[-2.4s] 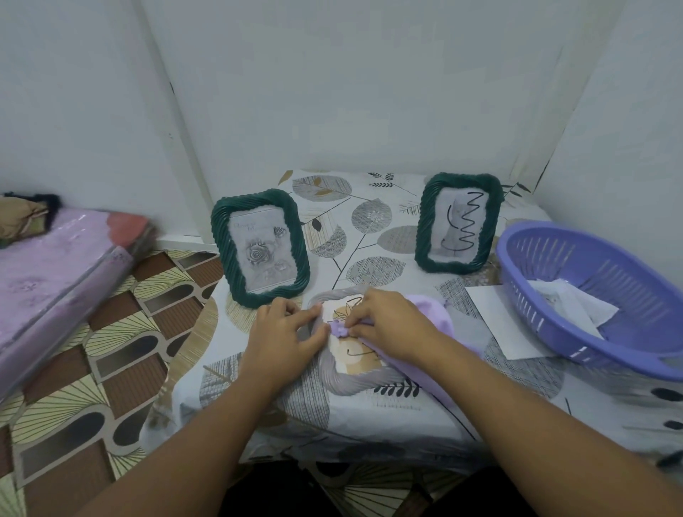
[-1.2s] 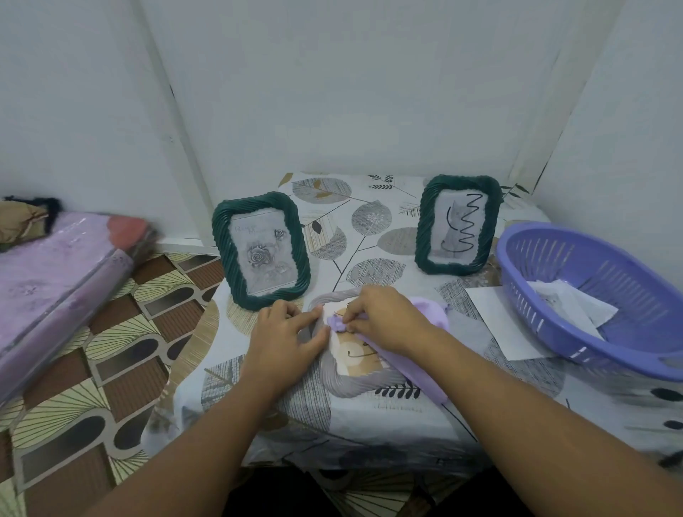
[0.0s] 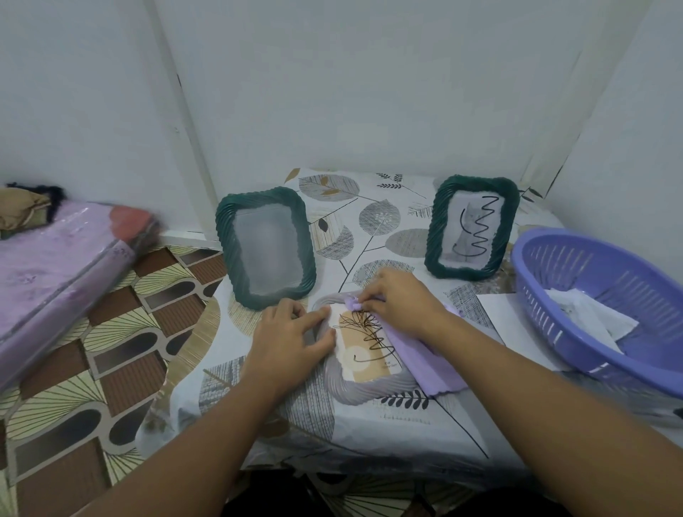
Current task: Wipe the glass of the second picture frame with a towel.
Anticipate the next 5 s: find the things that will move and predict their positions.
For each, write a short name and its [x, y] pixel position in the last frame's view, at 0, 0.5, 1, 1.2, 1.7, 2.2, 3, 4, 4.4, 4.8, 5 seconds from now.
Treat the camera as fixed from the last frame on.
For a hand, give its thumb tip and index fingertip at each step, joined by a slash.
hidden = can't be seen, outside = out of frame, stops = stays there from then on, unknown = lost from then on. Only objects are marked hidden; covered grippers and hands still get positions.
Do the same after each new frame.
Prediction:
lilac towel: [418, 354] [416, 352] [420, 354] [415, 355] [423, 353] [428, 361] [421, 355] [420, 355] [422, 356] [430, 367] [425, 360]
right hand: [354, 300]/[354, 299] [347, 301]/[346, 300] [355, 299]/[355, 299] [349, 302]/[348, 301] [363, 296]/[363, 300] [365, 300]/[366, 304] [358, 297]/[358, 298] [355, 296]/[356, 295] [360, 299]/[361, 302] [369, 309]/[369, 311] [361, 302]/[365, 306]

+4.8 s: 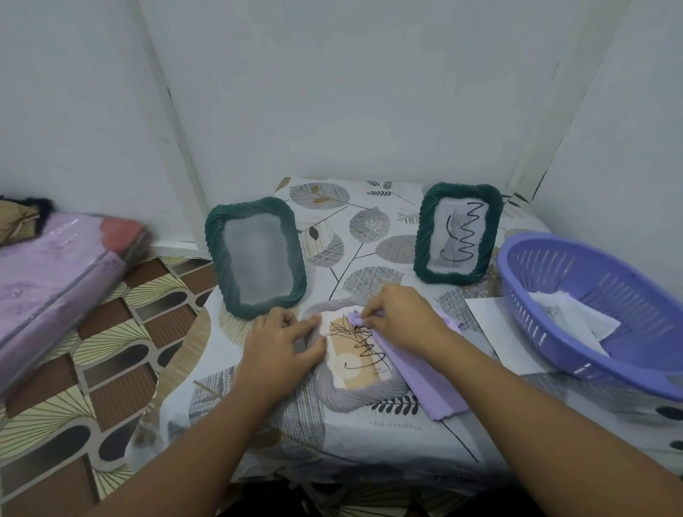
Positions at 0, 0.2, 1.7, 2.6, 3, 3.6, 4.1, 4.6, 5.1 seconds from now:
lilac towel: [420, 372] [415, 366] [417, 377] [417, 375] [413, 374] [418, 377] [409, 367] [428, 382] [436, 393]
right hand: [359, 316]/[359, 318] [352, 309]/[355, 313] [345, 322]/[348, 320] [351, 312]/[352, 313] [349, 312]/[349, 312] [356, 314]/[355, 314] [345, 309]/[345, 310] [364, 320]/[363, 323] [369, 330]/[369, 331]

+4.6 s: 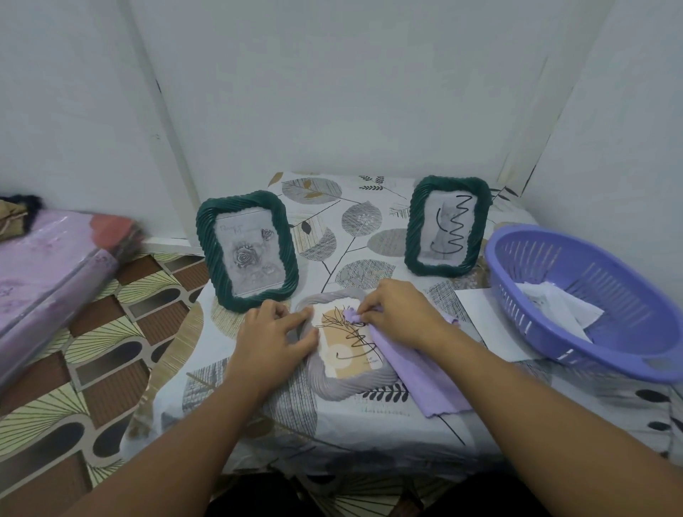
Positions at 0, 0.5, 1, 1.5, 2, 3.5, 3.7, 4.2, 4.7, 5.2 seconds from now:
lilac towel: [418, 371] [426, 381] [416, 373] [419, 386] [415, 380] [414, 387] stops
right hand: [355, 312]/[354, 315] [361, 322]/[361, 322] [363, 313]/[359, 316] [363, 322]/[362, 323] [352, 316]/[355, 317] [344, 327]/[345, 326] [347, 322]/[348, 320] [343, 333]/[341, 331] [343, 327]/[341, 324] [345, 332]/[343, 330]

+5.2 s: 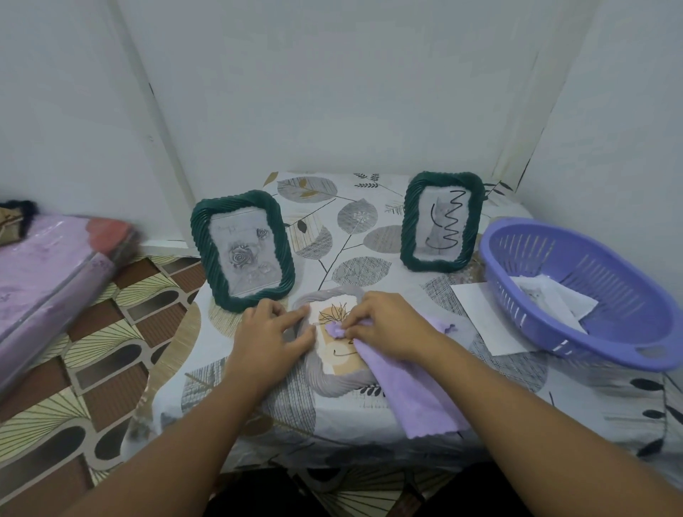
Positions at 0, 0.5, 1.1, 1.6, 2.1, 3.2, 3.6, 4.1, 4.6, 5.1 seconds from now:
lilac towel: [412, 385] [417, 385] [423, 392] [417, 388] [424, 398] [424, 395] [416, 390] [424, 398] [424, 397] [427, 406]
right hand: [342, 329]/[340, 327] [347, 324]/[345, 321] [357, 329]/[357, 328] [351, 322]/[353, 322] [352, 337]/[351, 334] [352, 336]/[350, 333] [349, 328]/[348, 325] [361, 331]/[360, 331] [362, 332]/[362, 332] [369, 341]/[367, 340]

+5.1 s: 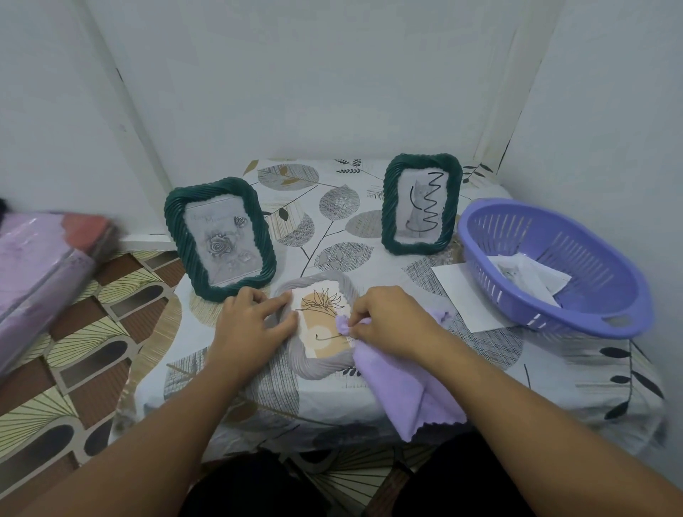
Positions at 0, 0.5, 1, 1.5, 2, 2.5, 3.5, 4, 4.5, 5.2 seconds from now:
lilac towel: [408, 384] [407, 381] [408, 385] [409, 383] [405, 383] [411, 385] [411, 388] [402, 379] [392, 383] [387, 382]
right hand: [351, 324]/[349, 323] [340, 319]/[343, 319] [340, 332]/[339, 329] [342, 327]/[342, 322] [333, 329]/[333, 324] [342, 334]/[338, 328] [341, 343]/[335, 337] [332, 326]/[331, 320] [319, 340]/[315, 333] [315, 339]/[311, 334]

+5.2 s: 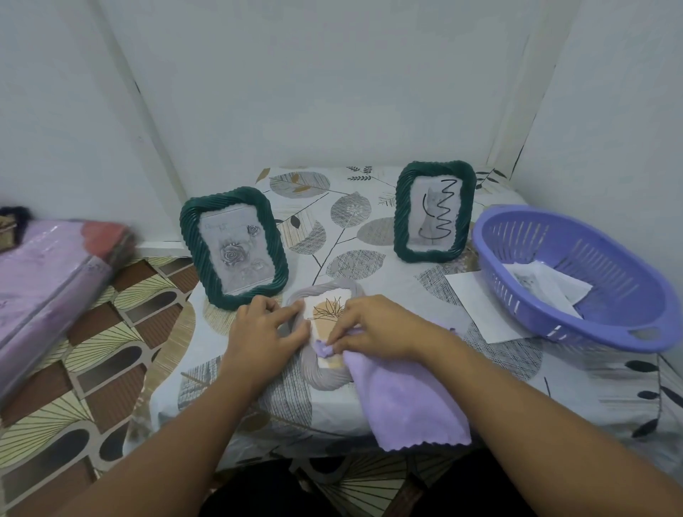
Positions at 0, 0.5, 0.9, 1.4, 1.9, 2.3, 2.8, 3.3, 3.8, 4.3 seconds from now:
lilac towel: [402, 394] [406, 394] [404, 389] [391, 373] [391, 378] [405, 368] [420, 362] stops
gray picture frame with flower print: [334, 334] [334, 334] [334, 334] [334, 334] [334, 334] [334, 334] [334, 334] [336, 333] [342, 309] [340, 278]
left hand: [303, 320]/[300, 302] [304, 320]/[300, 301] [305, 320]/[300, 300] [304, 320]/[300, 300] [304, 319]/[299, 298] [303, 319]/[298, 298] [309, 317]/[297, 293] [305, 308]/[292, 332] [303, 277]/[304, 285] [325, 214]/[323, 233]
right hand: [328, 349]/[324, 343] [332, 344]/[330, 339] [334, 335]/[332, 328] [325, 312]/[323, 308] [347, 310]/[344, 313] [392, 303]/[394, 302] [380, 287]/[375, 283] [361, 293]/[374, 308] [371, 247]/[347, 261] [392, 192]/[370, 224]

